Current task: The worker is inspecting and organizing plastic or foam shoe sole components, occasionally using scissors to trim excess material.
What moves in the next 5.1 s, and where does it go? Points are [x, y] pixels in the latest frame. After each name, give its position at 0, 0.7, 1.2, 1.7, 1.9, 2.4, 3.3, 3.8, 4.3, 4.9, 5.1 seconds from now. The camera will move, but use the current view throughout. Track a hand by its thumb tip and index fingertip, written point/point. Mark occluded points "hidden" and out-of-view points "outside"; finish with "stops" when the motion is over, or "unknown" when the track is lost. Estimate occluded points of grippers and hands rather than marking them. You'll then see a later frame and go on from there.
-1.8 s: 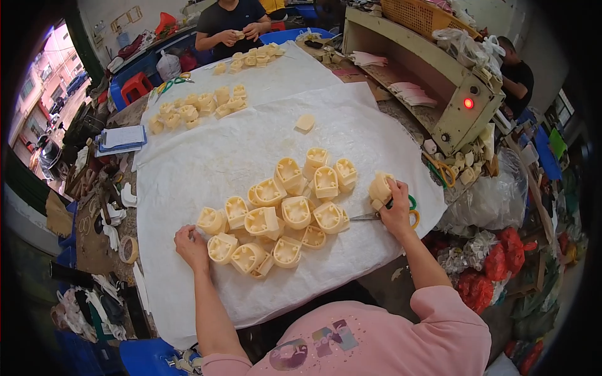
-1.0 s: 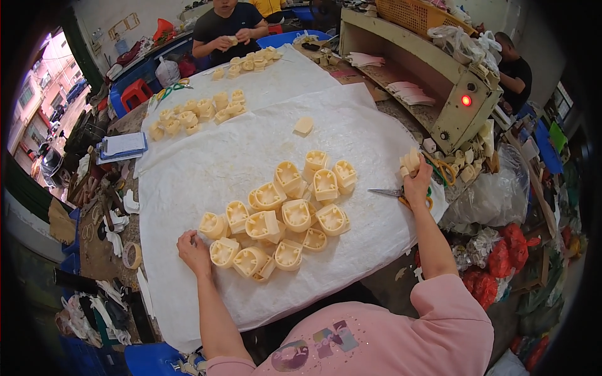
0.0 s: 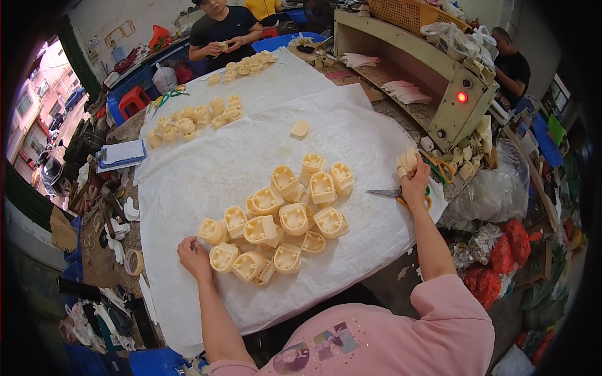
stack of cream plastic shoe heels: [407, 162] [407, 162] [406, 161] [388, 189] [372, 200] [360, 204] [356, 204] [352, 203] stops
right hand: [402, 171]/[416, 154] [403, 172]/[415, 154] [401, 170]/[415, 153] [381, 203]/[398, 179] [364, 215]/[378, 186] [357, 220]/[366, 192] [362, 219]/[356, 197] [358, 219]/[356, 196] stops

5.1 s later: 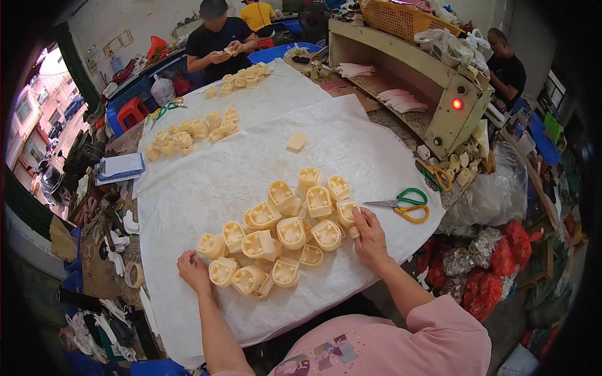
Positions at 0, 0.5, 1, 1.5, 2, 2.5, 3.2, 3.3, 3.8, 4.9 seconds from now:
single cream plastic shoe heel: [296, 142] [296, 142] [296, 142] [296, 142] [296, 142] [296, 142] [296, 142] [296, 142] [295, 148] [335, 157]
right hand: [355, 232]/[352, 209] [354, 233]/[356, 209] [368, 263]/[349, 247] outside outside [369, 373]/outside [323, 241]/[298, 234] [309, 169]/[299, 154] [307, 145]/[285, 145] [347, 165]/[346, 139]

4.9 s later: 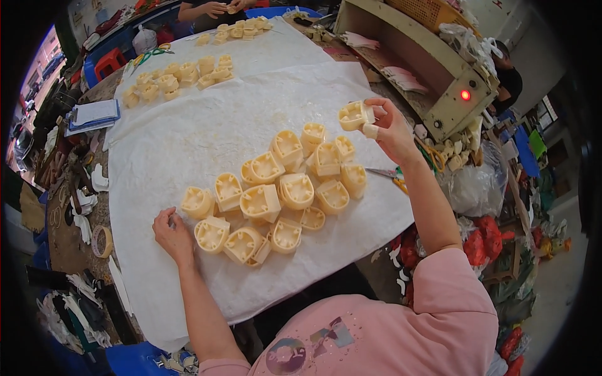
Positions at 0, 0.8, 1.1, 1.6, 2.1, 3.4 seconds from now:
single cream plastic shoe heel: [355, 116] [343, 134] [343, 141] stops
left hand: [174, 218]/[173, 210] [174, 215]/[173, 207] [174, 213]/[173, 206] [176, 213]/[174, 205] [173, 213]/[171, 205] [184, 254]/[177, 242]
right hand: [363, 126]/[363, 101] [346, 142]/[350, 123] [357, 156]/[356, 137] [401, 231]/[403, 228] [377, 249]/[380, 239] [355, 256]/[359, 248]

